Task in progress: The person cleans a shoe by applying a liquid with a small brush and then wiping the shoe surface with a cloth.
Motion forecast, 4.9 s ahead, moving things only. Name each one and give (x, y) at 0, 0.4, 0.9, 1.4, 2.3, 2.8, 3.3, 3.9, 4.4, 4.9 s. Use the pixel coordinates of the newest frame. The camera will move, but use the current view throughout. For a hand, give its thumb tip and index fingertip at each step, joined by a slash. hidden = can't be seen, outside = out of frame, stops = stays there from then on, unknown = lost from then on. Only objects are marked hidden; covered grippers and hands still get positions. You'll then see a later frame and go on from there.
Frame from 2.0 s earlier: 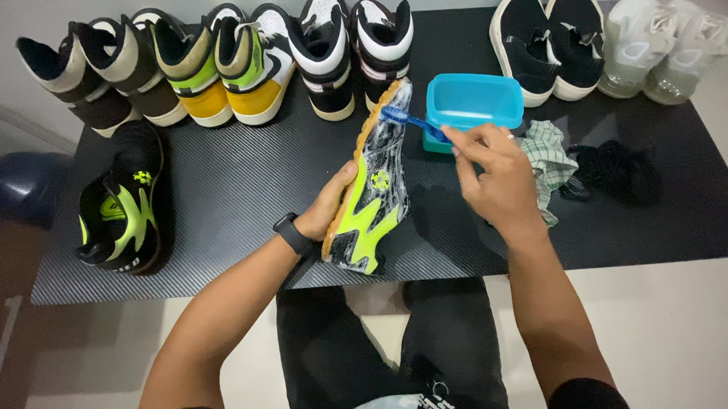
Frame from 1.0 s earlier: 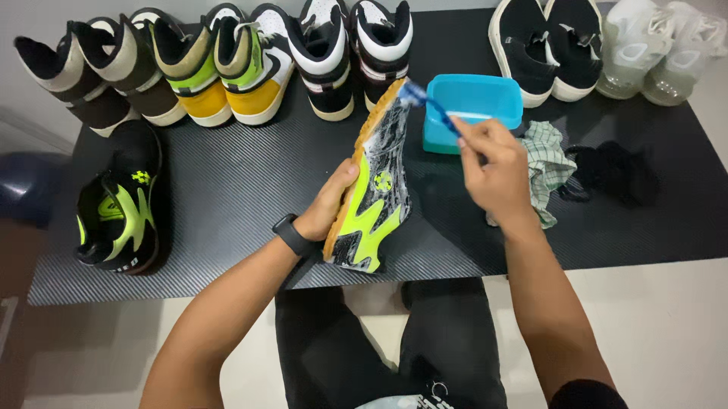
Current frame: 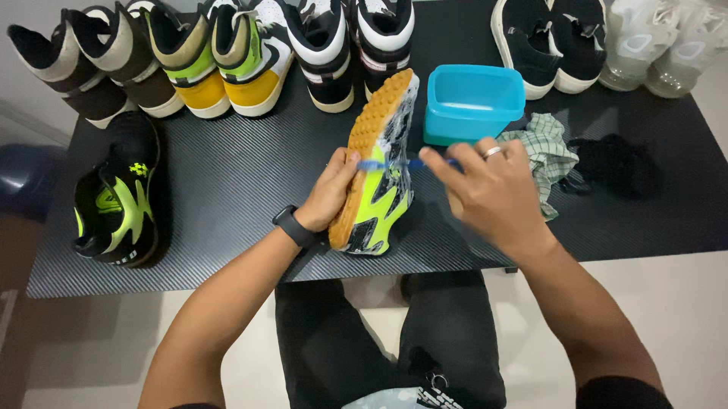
black and neon green sports shoe: (377, 167) (369, 161) (364, 155) (365, 152) (360, 149) (362, 151) (375, 162) (362, 161) (350, 149) (352, 155)
blue toothbrush: (414, 164) (397, 199) (395, 201) (395, 221) (383, 218) (389, 206) (425, 141) (417, 174) (396, 101) (406, 111)
left hand: (354, 157)/(361, 171) (349, 151)/(352, 170) (344, 146)/(350, 164) (345, 146)/(360, 151) (334, 141)/(351, 152) (341, 148)/(354, 151) (352, 157)/(357, 172) (341, 151)/(375, 163) (331, 149)/(359, 160) (329, 155)/(360, 161)
right hand: (451, 174)/(423, 158) (428, 211)/(405, 198) (428, 219)/(399, 198) (430, 223)/(399, 214) (416, 218)/(390, 211) (427, 213)/(396, 200) (467, 150)/(439, 136) (449, 181)/(426, 175) (424, 119)/(403, 106) (431, 130)/(415, 119)

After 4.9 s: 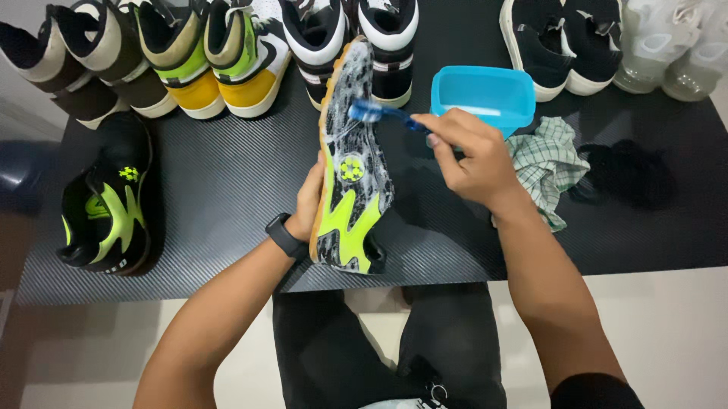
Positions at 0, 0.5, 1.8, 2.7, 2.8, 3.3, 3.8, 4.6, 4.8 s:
blue toothbrush: (407, 119) (405, 121) (420, 104) (411, 113) (411, 111) (407, 132) (410, 123) (403, 137) (405, 141)
left hand: (326, 163)/(359, 170) (330, 168)/(359, 177) (338, 162)/(376, 178) (341, 156)/(356, 156) (343, 152)/(361, 150) (338, 160)/(370, 169) (333, 153)/(348, 190) (324, 146)/(341, 181) (322, 144)/(345, 175)
right hand: (434, 139)/(417, 128) (422, 141)/(412, 125) (447, 126)/(430, 105) (447, 134)/(419, 115) (448, 134)/(417, 114) (428, 146)/(412, 133) (434, 140)/(417, 128) (427, 150)/(412, 142) (430, 152)/(412, 146)

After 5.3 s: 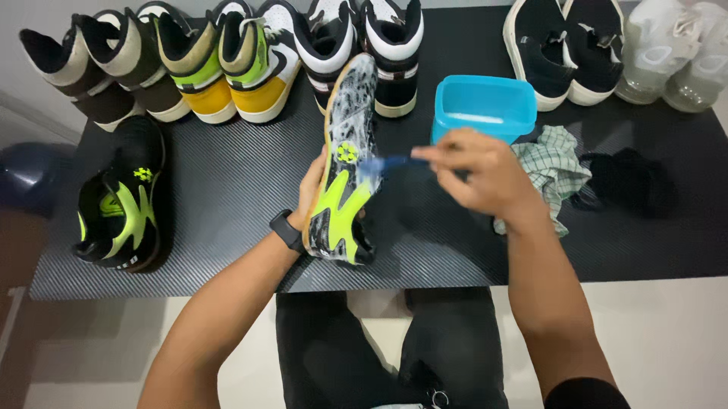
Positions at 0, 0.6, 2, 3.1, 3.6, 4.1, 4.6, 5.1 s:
black and neon green sports shoe: (346, 160) (349, 159) (356, 161) (356, 162) (358, 161) stops
blue toothbrush: (411, 160) (398, 155) (403, 135) (400, 146) (402, 151) (406, 139) (418, 132) (409, 141)
left hand: (330, 157)/(360, 171) (330, 154)/(359, 161) (331, 154)/(366, 164) (334, 158)/(368, 165) (334, 156)/(369, 164) (342, 152)/(358, 160) (345, 155)/(346, 178) (341, 154)/(347, 174)
right hand: (436, 165)/(418, 161) (424, 166)/(408, 159) (426, 151)/(406, 138) (419, 157)/(404, 149) (426, 159)/(407, 154) (436, 152)/(412, 140) (441, 151)/(421, 132) (439, 155)/(415, 145)

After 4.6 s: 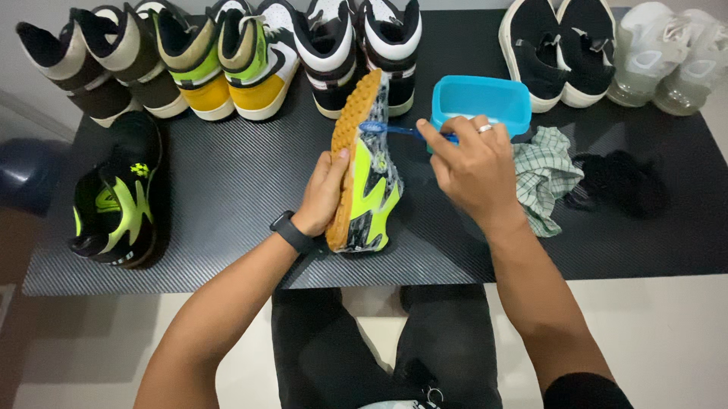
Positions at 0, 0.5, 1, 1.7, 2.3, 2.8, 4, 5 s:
blue toothbrush: (415, 132) (406, 141) (404, 178) (412, 196) (398, 204) (395, 240) (401, 228) (409, 193)
left hand: (343, 154)/(343, 177) (339, 153)/(344, 172) (344, 153)/(352, 174) (341, 145)/(356, 162) (342, 149)/(357, 163) (333, 146)/(354, 151) (339, 154)/(356, 153) (345, 158)/(348, 179)
right hand: (438, 151)/(418, 131) (436, 154)/(412, 144) (431, 194)/(405, 179) (440, 214)/(416, 198) (428, 218)/(402, 201) (420, 242)/(395, 234) (424, 229)/(400, 221) (437, 214)/(412, 196)

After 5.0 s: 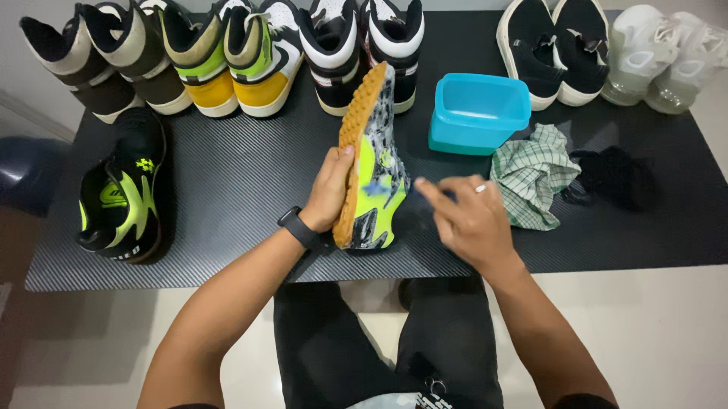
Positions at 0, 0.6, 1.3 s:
blue toothbrush: (414, 186) (410, 185) (436, 161)
left hand: (350, 153)/(352, 174) (355, 155)/(353, 174) (363, 159)/(385, 173)
right hand: (441, 207)/(418, 189) (439, 202)/(416, 184) (457, 178)/(439, 163)

